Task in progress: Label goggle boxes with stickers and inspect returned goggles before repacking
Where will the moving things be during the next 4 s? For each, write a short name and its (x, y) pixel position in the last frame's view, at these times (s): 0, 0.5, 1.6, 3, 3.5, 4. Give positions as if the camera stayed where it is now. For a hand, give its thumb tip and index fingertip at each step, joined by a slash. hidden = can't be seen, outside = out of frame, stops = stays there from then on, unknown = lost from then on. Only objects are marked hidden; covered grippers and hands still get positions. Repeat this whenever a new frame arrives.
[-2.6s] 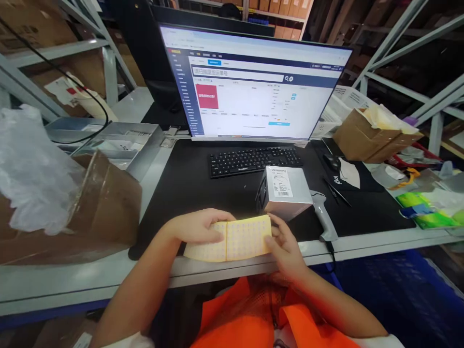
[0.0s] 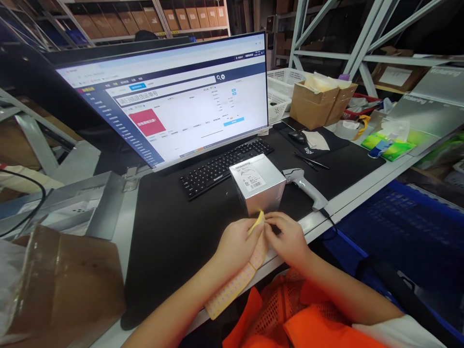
left hand: (263, 223)/(266, 229) (261, 222)/(263, 229) (259, 232)/(256, 243) unknown
right hand: (268, 224)/(263, 226) (284, 218)/(283, 225) (262, 172)/(269, 169) unknown

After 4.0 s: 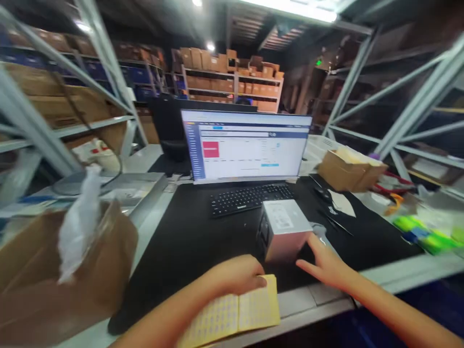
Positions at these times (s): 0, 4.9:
yellow sticker sheet: (236, 311) (187, 207)
left hand: (263, 281)/(258, 290) (217, 215)/(209, 209)
right hand: (297, 260)/(294, 230) (402, 264)/(415, 286)

